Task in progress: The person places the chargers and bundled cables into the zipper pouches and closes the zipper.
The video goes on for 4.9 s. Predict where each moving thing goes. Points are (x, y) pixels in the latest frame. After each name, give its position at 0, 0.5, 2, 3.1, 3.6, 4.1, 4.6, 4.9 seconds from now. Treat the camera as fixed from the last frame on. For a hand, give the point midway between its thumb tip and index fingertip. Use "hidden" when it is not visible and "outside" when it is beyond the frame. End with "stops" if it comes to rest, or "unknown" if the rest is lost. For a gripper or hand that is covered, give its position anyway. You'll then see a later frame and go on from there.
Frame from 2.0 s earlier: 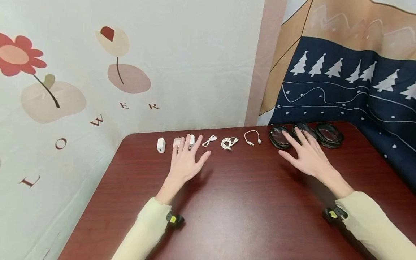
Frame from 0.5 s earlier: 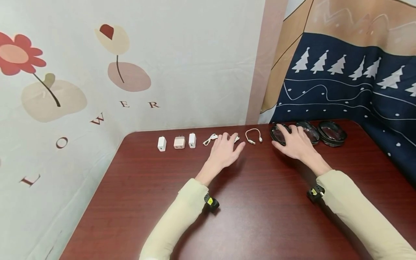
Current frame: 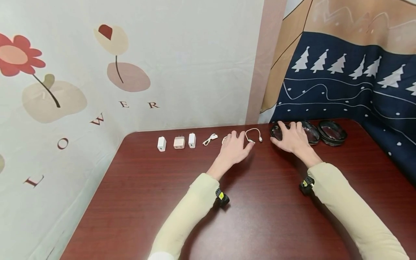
clear zipper pouch with black trim: (278, 132) (278, 132) (281, 135) (276, 138) (270, 140) (262, 142) (256, 144) (256, 143)
short white cable: (254, 132) (254, 132) (255, 133) (248, 134) (248, 133) (251, 137) (250, 144) (251, 143)
right hand: (271, 130) (272, 133) (273, 131) (271, 126) (266, 127) (257, 130) (249, 132) (248, 132)

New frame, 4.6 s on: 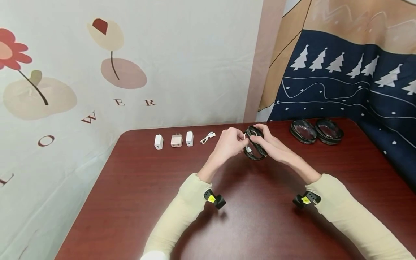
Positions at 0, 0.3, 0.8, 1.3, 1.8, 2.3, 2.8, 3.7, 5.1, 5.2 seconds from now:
clear zipper pouch with black trim: (255, 143) (255, 142) (254, 142) (253, 144) (254, 143) (254, 143) (256, 142) (261, 140) (265, 141) (265, 141)
short white cable: (249, 143) (250, 142) (249, 143) (247, 142) (249, 145) (250, 147) (253, 146) (258, 144) (262, 145) (262, 144)
left hand: (240, 143) (242, 139) (242, 143) (243, 144) (241, 139) (244, 142) (241, 137) (212, 136) (186, 136) (186, 137)
right hand: (247, 131) (247, 131) (247, 131) (247, 130) (248, 129) (248, 129) (250, 127) (259, 125) (262, 126) unknown

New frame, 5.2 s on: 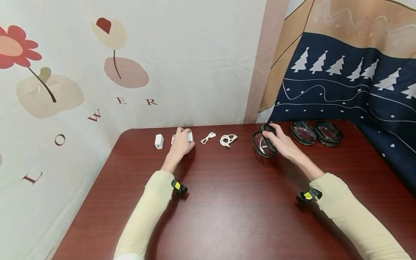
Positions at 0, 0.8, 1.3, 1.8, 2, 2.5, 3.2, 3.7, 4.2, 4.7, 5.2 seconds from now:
clear zipper pouch with black trim: (265, 141) (264, 141) (258, 141) (252, 142) (252, 142) (249, 142) (247, 142) (248, 144) (245, 146) (244, 149) (243, 151)
short white cable: (262, 145) (260, 144) (255, 145) (248, 145) (246, 145) hidden hidden (243, 147) (240, 150) (244, 145) (244, 145)
white charger: (190, 136) (198, 135) (214, 134) (230, 137) (234, 138) (240, 140) (244, 144) (247, 146) (245, 150) stops
left hand: (186, 136) (195, 135) (210, 135) (226, 138) (230, 138) (238, 141) (242, 145) (232, 135) (230, 133) (235, 144) (237, 149)

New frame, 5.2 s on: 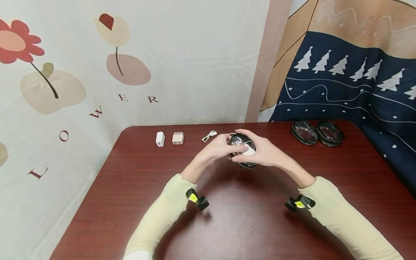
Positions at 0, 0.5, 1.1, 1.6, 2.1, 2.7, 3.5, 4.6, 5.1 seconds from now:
clear zipper pouch with black trim: (244, 150) (242, 146) (235, 143) (234, 143) (233, 139) (234, 148) (232, 152) (229, 145) (230, 155)
short white cable: (246, 144) (242, 140) (239, 135) (237, 135) (235, 132) (234, 141) (227, 145) (222, 140) (226, 163)
white charger: (248, 150) (246, 147) (241, 144) (239, 145) (237, 141) (239, 149) (236, 150) (233, 142) (233, 151)
left hand: (238, 148) (233, 143) (225, 140) (225, 140) (223, 136) (230, 148) (229, 153) (225, 140) (229, 154)
right hand: (230, 144) (240, 131) (245, 140) (246, 143) (247, 142) (245, 142) (245, 144) (244, 149) (243, 148)

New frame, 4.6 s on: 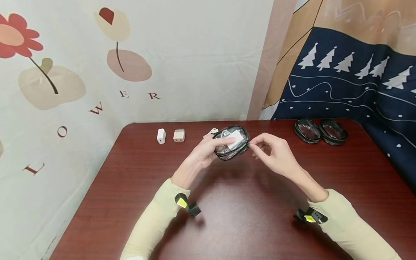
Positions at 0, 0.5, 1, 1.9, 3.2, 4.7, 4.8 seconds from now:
clear zipper pouch with black trim: (231, 143) (232, 153) (230, 147) (228, 137) (233, 147) (228, 134) (230, 134)
short white cable: (224, 137) (228, 161) (225, 154) (227, 143) (239, 145) (233, 133) (236, 134)
white charger: (235, 139) (235, 148) (232, 141) (228, 130) (229, 149) (224, 136) (226, 137)
left hand: (227, 137) (231, 152) (229, 142) (226, 130) (227, 145) (221, 130) (223, 130)
right hand: (246, 147) (245, 145) (248, 147) (236, 157) (254, 141) (244, 146) (245, 144)

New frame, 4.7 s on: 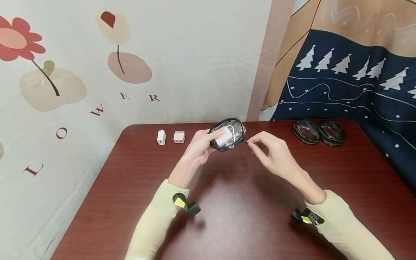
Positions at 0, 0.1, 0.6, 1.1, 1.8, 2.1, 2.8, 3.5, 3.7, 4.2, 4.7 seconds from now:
clear zipper pouch with black trim: (228, 134) (230, 135) (232, 138) (232, 138) (234, 137) (238, 140) (240, 136) (257, 132) (260, 131) (265, 125) (268, 125)
short white cable: (232, 134) (235, 134) (237, 137) (236, 137) (239, 136) (243, 140) (246, 134) (257, 127) (261, 125) (263, 118) (266, 120)
white charger: (224, 136) (226, 137) (228, 140) (228, 140) (230, 139) (234, 141) (238, 136) (256, 135) (260, 134) (265, 127) (269, 128)
left hand: (221, 131) (223, 131) (224, 133) (225, 133) (226, 130) (232, 134) (235, 129) (245, 136) (248, 135) (253, 128) (257, 131)
right hand: (243, 146) (245, 145) (245, 146) (244, 151) (247, 141) (249, 131) (245, 135) (263, 122) (266, 120) (270, 120) (273, 122)

